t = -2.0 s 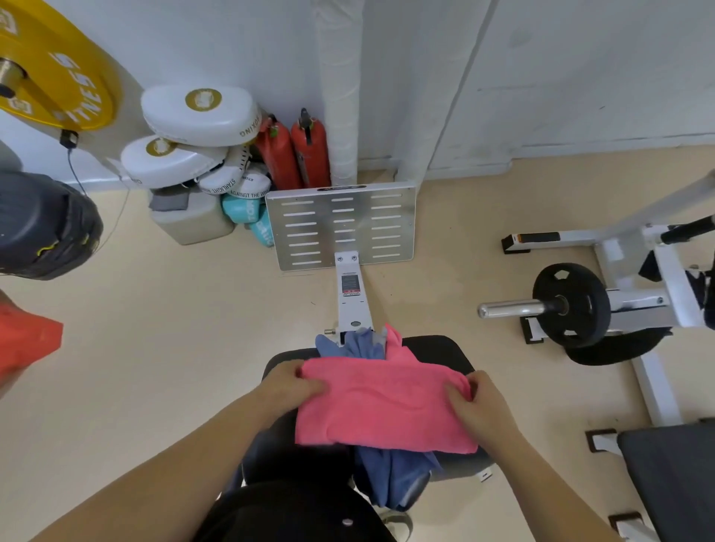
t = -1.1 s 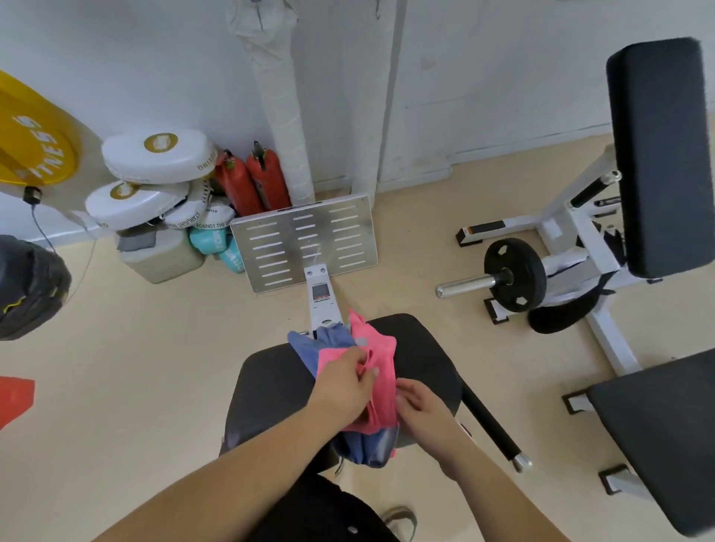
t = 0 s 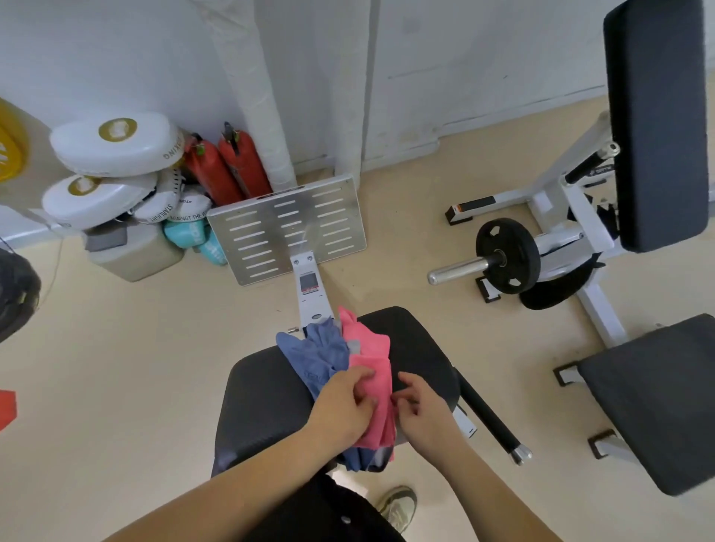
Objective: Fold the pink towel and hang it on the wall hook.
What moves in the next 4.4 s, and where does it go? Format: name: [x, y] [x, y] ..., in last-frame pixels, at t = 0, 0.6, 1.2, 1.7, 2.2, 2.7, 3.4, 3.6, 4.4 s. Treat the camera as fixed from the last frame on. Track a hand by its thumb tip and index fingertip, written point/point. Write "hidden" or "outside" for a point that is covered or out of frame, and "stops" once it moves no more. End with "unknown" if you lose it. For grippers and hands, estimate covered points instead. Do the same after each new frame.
pink towel: [374, 400] [385, 426] outside outside outside outside outside outside outside
left hand: [369, 393]/[371, 373] [392, 447]/[377, 424] outside outside outside outside unknown
right hand: [406, 404]/[398, 379] [404, 449]/[425, 381] outside outside outside outside unknown

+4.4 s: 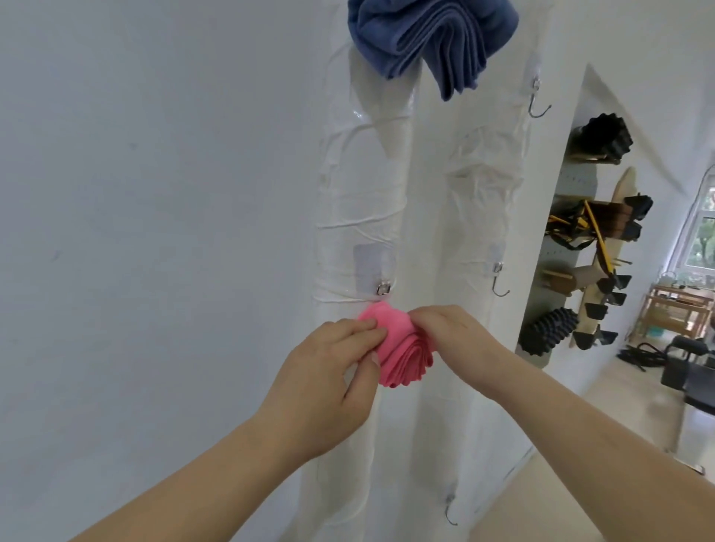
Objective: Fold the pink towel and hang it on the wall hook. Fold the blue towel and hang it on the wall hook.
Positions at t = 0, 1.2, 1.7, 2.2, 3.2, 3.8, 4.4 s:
pink towel: [398, 344] [379, 332] stops

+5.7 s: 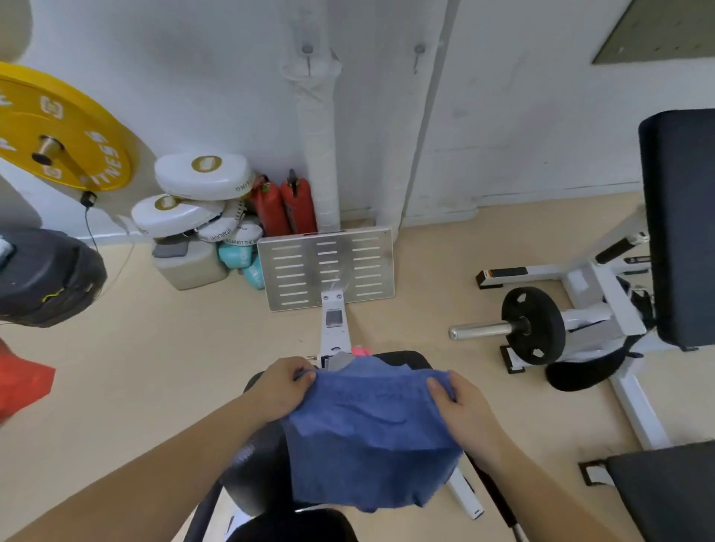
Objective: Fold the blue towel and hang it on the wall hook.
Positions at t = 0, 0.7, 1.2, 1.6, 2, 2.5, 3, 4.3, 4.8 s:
blue towel: [371, 430] [364, 405] [370, 408] [368, 401] [390, 440] [458, 435] [387, 366] [348, 422] [345, 416]
left hand: [309, 374]/[312, 386] [340, 378]/[342, 380] [337, 371]/[338, 374] [321, 356]/[325, 355] [314, 384]/[312, 383] [335, 332]/[354, 345] [286, 340]/[276, 333] [289, 403]/[288, 380] [288, 385]/[284, 385]
right hand: [430, 377]/[431, 396] [397, 364]/[401, 373] [418, 370]/[420, 370] [415, 363]/[417, 359] [488, 421]/[484, 412] [627, 442]/[615, 405] [496, 398]/[489, 399] [413, 400]/[419, 389] [411, 403]/[420, 406]

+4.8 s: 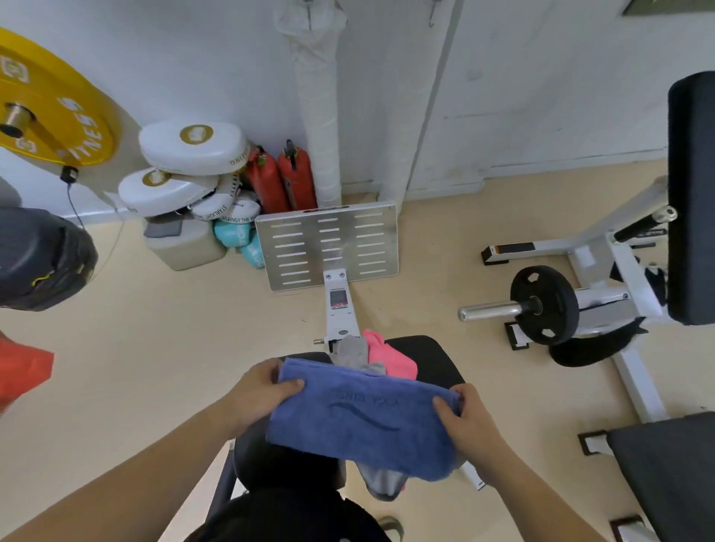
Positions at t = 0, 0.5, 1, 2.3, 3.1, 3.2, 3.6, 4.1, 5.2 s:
blue towel: [366, 418] [382, 429] [373, 421] outside outside [258, 499] [123, 193] outside outside
left hand: [303, 385]/[298, 383] [377, 397]/[369, 392] [349, 412]/[340, 398] outside outside/[273, 528] [211, 473]/[220, 426] [85, 157]/[94, 135] outside outside
right hand: [435, 401]/[444, 403] [408, 428]/[405, 415] [390, 413]/[408, 391] outside/[443, 517] outside [302, 538]/[345, 498] [191, 246]/[194, 201] outside outside

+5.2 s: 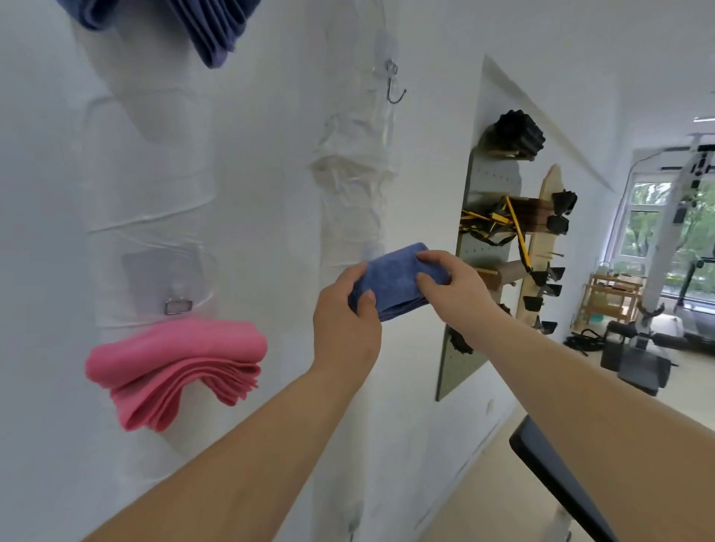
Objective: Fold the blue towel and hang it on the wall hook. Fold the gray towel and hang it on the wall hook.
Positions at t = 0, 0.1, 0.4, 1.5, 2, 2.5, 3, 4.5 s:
blue towel: [397, 282] [386, 290] [379, 299] [394, 302] [380, 320] stops
left hand: [366, 293]/[364, 264] [357, 295]/[353, 272] [362, 294]/[357, 278] [375, 290]/[379, 270] [404, 451]/[418, 420] unknown
right hand: [425, 274]/[420, 253] [410, 277]/[402, 260] [398, 279]/[395, 303] [406, 267]/[409, 278] [446, 390]/[445, 394] unknown

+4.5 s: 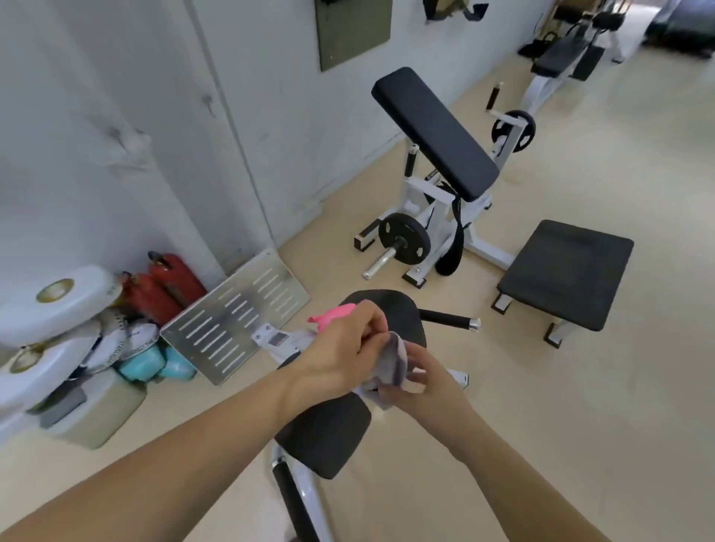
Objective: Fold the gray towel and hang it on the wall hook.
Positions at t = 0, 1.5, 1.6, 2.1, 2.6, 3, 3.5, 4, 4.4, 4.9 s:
gray towel: [383, 369] [459, 332] [446, 314] [334, 183] [343, 287] [361, 374] [363, 396] [348, 396] [365, 420] [359, 413]
left hand: [384, 332]/[384, 336] [437, 309]/[438, 326] [408, 250]/[413, 260] [211, 73]/[217, 85] [280, 294]/[295, 287] [324, 441]/[353, 445] [305, 421]/[317, 444] [251, 349]/[258, 363] [272, 376]/[274, 369] [282, 363]/[274, 362]
right hand: [379, 389]/[386, 354] [668, 226]/[632, 262] [660, 185]/[615, 221] outside/[436, 41] [445, 231]/[452, 246] [470, 350]/[482, 370] [452, 343]/[455, 364] [355, 285]/[350, 291] [345, 308]/[347, 310] [347, 303]/[348, 300]

